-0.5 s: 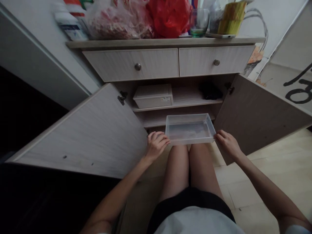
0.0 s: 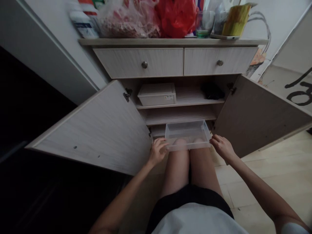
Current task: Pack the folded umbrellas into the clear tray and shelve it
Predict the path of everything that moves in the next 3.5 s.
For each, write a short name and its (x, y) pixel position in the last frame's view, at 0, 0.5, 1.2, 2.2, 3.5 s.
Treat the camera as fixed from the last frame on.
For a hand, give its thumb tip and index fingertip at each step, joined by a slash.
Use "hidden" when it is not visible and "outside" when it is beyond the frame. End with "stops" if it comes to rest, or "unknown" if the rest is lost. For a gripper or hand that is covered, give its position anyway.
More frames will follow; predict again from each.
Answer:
black folded umbrella: (208, 91) (208, 91) (206, 89) (201, 96) (182, 127)
left hand: (168, 146)/(169, 143) (168, 134)/(168, 129) (166, 135)/(165, 132) (167, 134)/(166, 130) (169, 135)/(166, 130)
right hand: (213, 142)/(211, 144) (207, 129)/(207, 122) (208, 96)/(208, 93) (204, 101)/(205, 98) (196, 130)/(192, 127)

